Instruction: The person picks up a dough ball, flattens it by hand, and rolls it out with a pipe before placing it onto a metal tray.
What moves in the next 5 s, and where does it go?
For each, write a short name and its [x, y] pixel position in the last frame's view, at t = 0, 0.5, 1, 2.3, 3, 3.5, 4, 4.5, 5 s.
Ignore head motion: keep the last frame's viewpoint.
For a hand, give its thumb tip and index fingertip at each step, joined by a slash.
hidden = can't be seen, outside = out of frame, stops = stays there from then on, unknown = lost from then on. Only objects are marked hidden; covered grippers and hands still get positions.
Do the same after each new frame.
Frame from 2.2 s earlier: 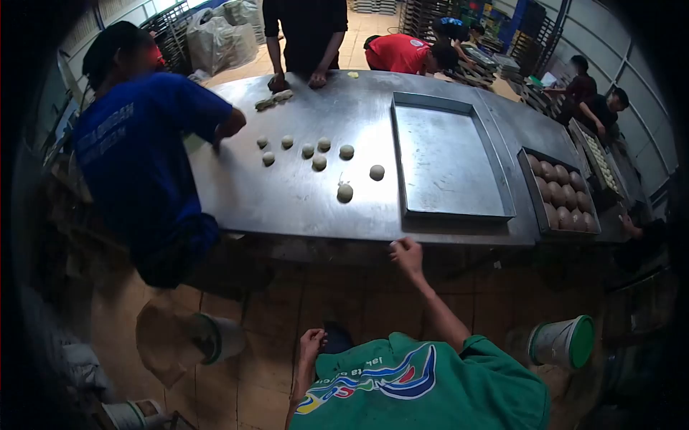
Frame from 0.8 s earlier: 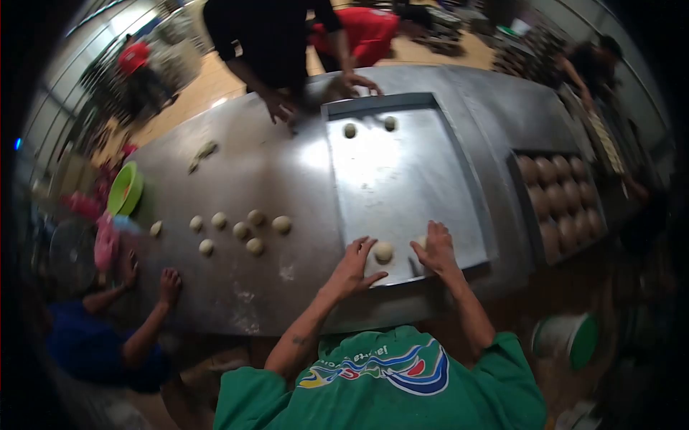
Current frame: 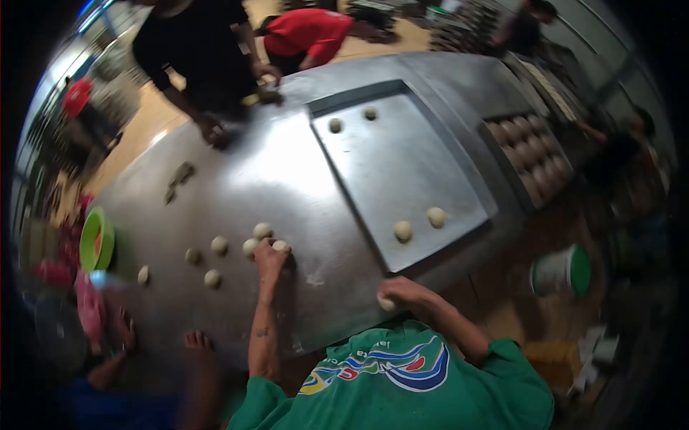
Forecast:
small white dough ball: [386, 302] [520, 201] [452, 196] stops
small white dough ball: [280, 248] [323, 223] [369, 197] stops
small white dough ball: [263, 231] [263, 231] [263, 232] [426, 164] stops
small white dough ball: [220, 245] [220, 245] [220, 245] [220, 245] [394, 117] [388, 141] stops
small white dough ball: [212, 278] [212, 278] [212, 278] [212, 278] [256, 191] [344, 160] stops
small white dough ball: hidden hidden [208, 225] [208, 225] [208, 225] [208, 225] [205, 232] [430, 53] [444, 161]
small white dough ball: [193, 256] [193, 256] [193, 256] [193, 256] [193, 256] [193, 256] [193, 256] [211, 233] [421, 88]
left hand: [291, 243]/[273, 234] [398, 203]/[383, 178] [328, 355]/[318, 351] [318, 331]/[311, 327] [265, 188]/[255, 186] [323, 193]/[312, 184] [240, 299]/[234, 301] [216, 225]/[210, 231] [429, 98]/[414, 78]
right hand: [381, 295]/[380, 298] [525, 201]/[534, 190] [275, 238]/[256, 226] [278, 228]/[275, 215] [394, 128]/[392, 108] [354, 162]/[358, 156] [201, 241]/[201, 231] [425, 55]/[426, 44] [437, 151]/[438, 144]

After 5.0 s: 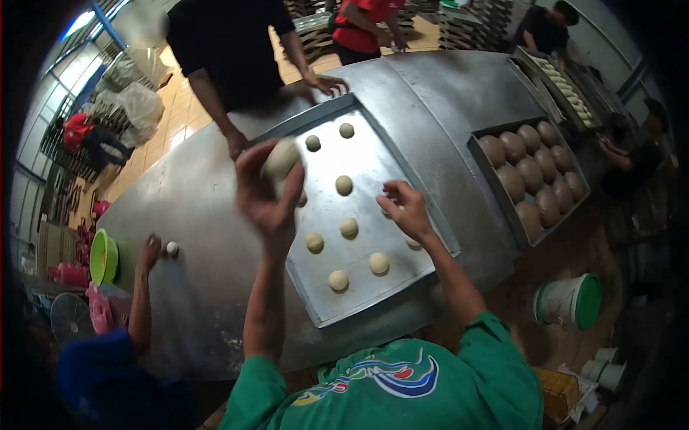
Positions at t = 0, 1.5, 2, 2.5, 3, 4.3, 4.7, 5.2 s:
white plastic pipe: hidden [463, 73] [463, 73] [463, 73] [463, 73] [488, 163] [476, 161] [518, 218]
small white dough ball: [389, 210] [349, 163] hidden hidden hidden hidden hidden hidden
left hand: [300, 167]/[273, 146] [407, 392]/[401, 372] [455, 381]/[452, 372] [516, 360]/[514, 350] [535, 253]/[531, 252] [512, 198]/[498, 202] [497, 182]/[483, 185] [509, 253]/[506, 256]
right hand: [378, 199]/[385, 187] [437, 398]/[435, 400] [454, 403]/[454, 404] [494, 364]/[494, 362] [527, 302]/[529, 296] [542, 269]/[541, 270] [546, 284]/[546, 282] [546, 287]/[547, 284]

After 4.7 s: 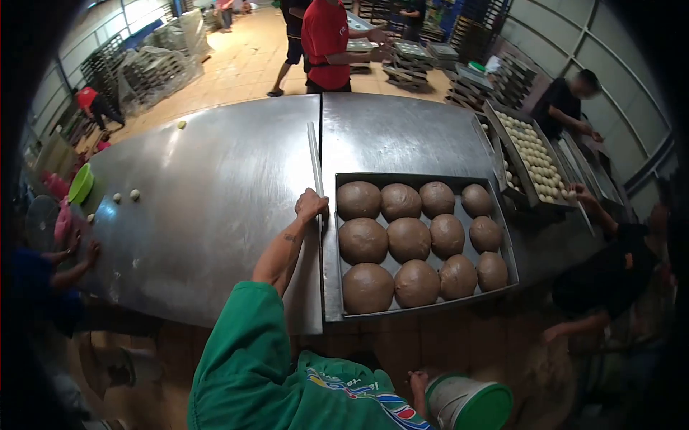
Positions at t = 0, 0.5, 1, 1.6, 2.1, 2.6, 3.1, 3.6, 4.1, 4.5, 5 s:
large brown dough ball: [417, 284] [417, 284] [417, 284] [417, 284] [425, 286] [369, 272] [311, 241] [311, 241] [311, 241] [364, 243] [390, 277]
white plastic pipe: [317, 170] [289, 229] [322, 212] [346, 193] [346, 222] [284, 291] [261, 291] [262, 291] [300, 294] [364, 290] [347, 294]
metal tray of brown dough balls: [424, 241] [424, 241] [424, 241] [422, 239] [415, 245] [338, 245] [285, 230] [278, 228] [289, 231] [323, 246] [353, 250]
left hand: [327, 197]/[312, 198] [304, 288]/[302, 292] [332, 264]/[324, 264] [342, 258]/[338, 250] [355, 286]/[349, 278] [322, 324]/[313, 322] [293, 305]/[294, 309] [286, 309]/[285, 312] [319, 301]/[316, 304] [394, 296]/[393, 303] [382, 335]/[373, 334]
right hand: [411, 374]/[412, 372] [393, 376]/[399, 374] [449, 320]/[452, 316] [456, 297]/[457, 299] [460, 287]/[460, 285] [396, 244]/[391, 239] [415, 295]/[410, 290] [455, 195]/[466, 191] [438, 247]/[438, 227] [397, 238]/[398, 228] [418, 261]/[421, 258]

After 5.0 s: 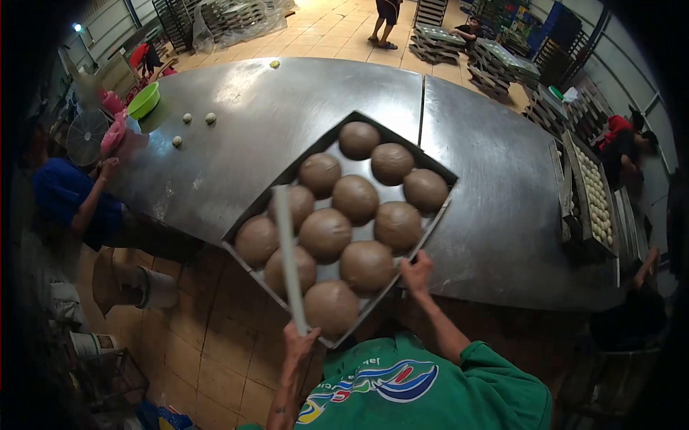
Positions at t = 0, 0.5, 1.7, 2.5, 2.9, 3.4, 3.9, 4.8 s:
large brown dough ball: [366, 267] [506, 248] [537, 244] [537, 244] [537, 244] [537, 244] [537, 244] [534, 240]
white plastic pipe: [289, 260] [414, 264] [427, 249] [463, 224] stops
metal tray of brown dough balls: [341, 223] [476, 215] [507, 214] stops
left hand: [320, 327]/[312, 320] [369, 327]/[367, 314] [426, 302]/[414, 289] [201, 386]/[195, 384] [220, 314]/[218, 307] [425, 280]/[442, 295] [465, 319]/[471, 338] [468, 265]/[468, 266]
right hand: [403, 259]/[410, 258] [521, 265]/[532, 268] [503, 307]/[515, 298] [359, 175]/[385, 165] [285, 292]/[288, 280] [414, 298]/[432, 284] [530, 259]/[530, 255] [547, 224]/[543, 237]

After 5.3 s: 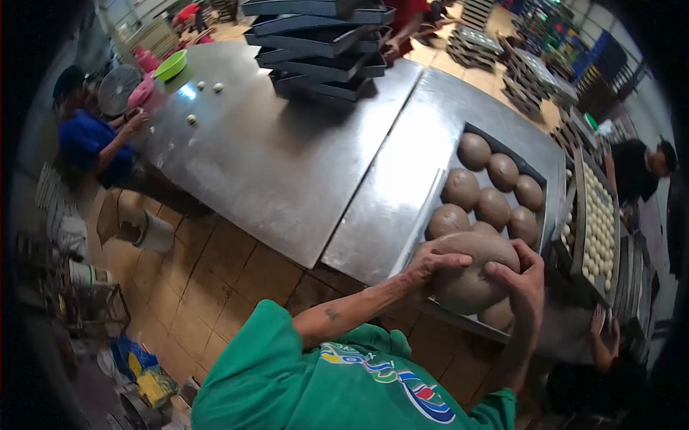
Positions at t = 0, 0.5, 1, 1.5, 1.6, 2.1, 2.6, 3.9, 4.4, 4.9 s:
large brown dough ball: [474, 272] [257, 208] [244, 184] [281, 180] [277, 169] [267, 182] stops
white plastic pipe: [420, 224] [420, 224] [420, 224] [420, 224] [420, 224] [420, 224] [420, 224] [420, 224] [405, 220] [312, 208]
left hand: [466, 259]/[477, 245] [223, 192]/[245, 186] [215, 174]/[233, 169] [260, 172]/[270, 170] [248, 167]/[259, 164] [243, 153]/[248, 162] [240, 153]/[256, 161] [252, 187]/[243, 174] [313, 194]/[298, 172] [283, 235]/[256, 204]
right hand: [493, 264]/[493, 246] [238, 196]/[263, 182] [231, 167]/[248, 163] [293, 140]/[280, 157] [282, 137]/[286, 146] [293, 158]/[293, 172] [277, 152]/[282, 159] [306, 155]/[313, 136] [384, 240]/[403, 213] [342, 213]/[331, 199]

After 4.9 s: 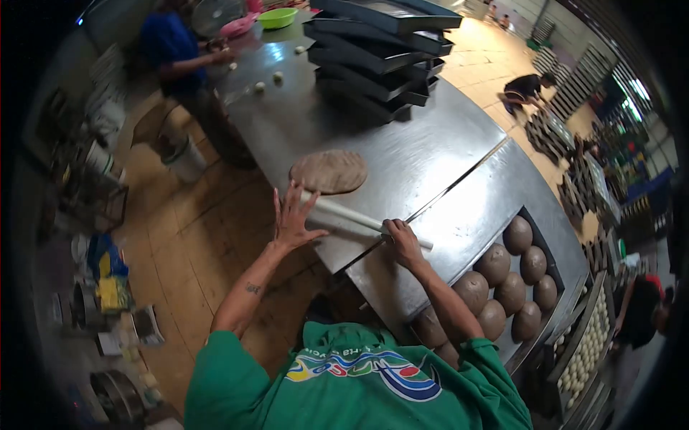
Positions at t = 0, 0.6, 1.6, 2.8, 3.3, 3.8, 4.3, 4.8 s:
white plastic pipe: [364, 220] [319, 175] [324, 195] [329, 160] [336, 133] [340, 135] [323, 155] [326, 214]
left hand: [326, 232]/[315, 191] [280, 178]/[273, 175] [288, 190]/[276, 174] [282, 137]/[278, 134] [294, 112]/[291, 109] [299, 113]/[295, 106] [286, 161]/[281, 151] [301, 218]/[287, 199]
right hand: [388, 239]/[385, 221] [368, 166]/[375, 165] [360, 180]/[380, 166] [385, 131]/[390, 133] [386, 124]/[394, 131] [396, 135]/[407, 139] [375, 162]/[379, 161] [366, 193]/[378, 194]

